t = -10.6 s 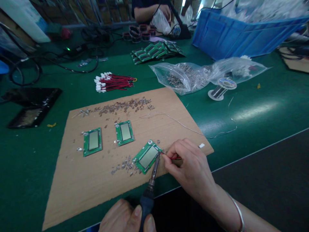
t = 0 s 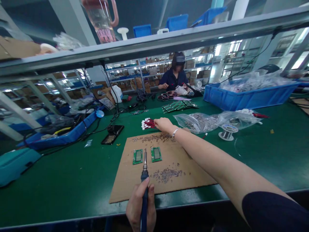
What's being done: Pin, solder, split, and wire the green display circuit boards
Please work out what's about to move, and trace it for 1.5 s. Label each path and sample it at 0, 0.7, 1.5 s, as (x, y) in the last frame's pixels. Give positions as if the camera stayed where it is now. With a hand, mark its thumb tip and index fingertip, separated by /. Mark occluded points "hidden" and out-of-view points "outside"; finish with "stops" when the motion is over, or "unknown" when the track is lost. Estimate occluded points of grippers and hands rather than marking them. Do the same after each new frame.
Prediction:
soldering iron with blue handle: (145, 175) (139, 171) (152, 163)
green display circuit board: (156, 154) (156, 154) (162, 171)
red and black wire with white connector: hidden (165, 116) (187, 169)
left hand: (150, 186)/(149, 180) (147, 178)/(145, 170) (163, 177)/(160, 168)
right hand: (155, 127)/(156, 124) (162, 114)/(162, 110) (189, 170)/(187, 173)

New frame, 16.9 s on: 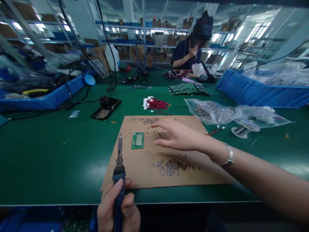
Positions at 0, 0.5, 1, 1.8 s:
soldering iron with blue handle: (119, 173) (123, 174) (127, 172) (149, 163)
green display circuit board: (138, 140) (163, 166) (168, 170) (172, 173)
red and black wire with white connector: (161, 113) (161, 113) (161, 113) (192, 113)
left hand: (130, 192)/(125, 185) (130, 197)/(125, 187) (135, 188)/(129, 181) (162, 178)/(158, 171)
right hand: (157, 144)/(151, 128) (166, 176)/(150, 148) (162, 114)/(163, 112) (200, 117)/(195, 113)

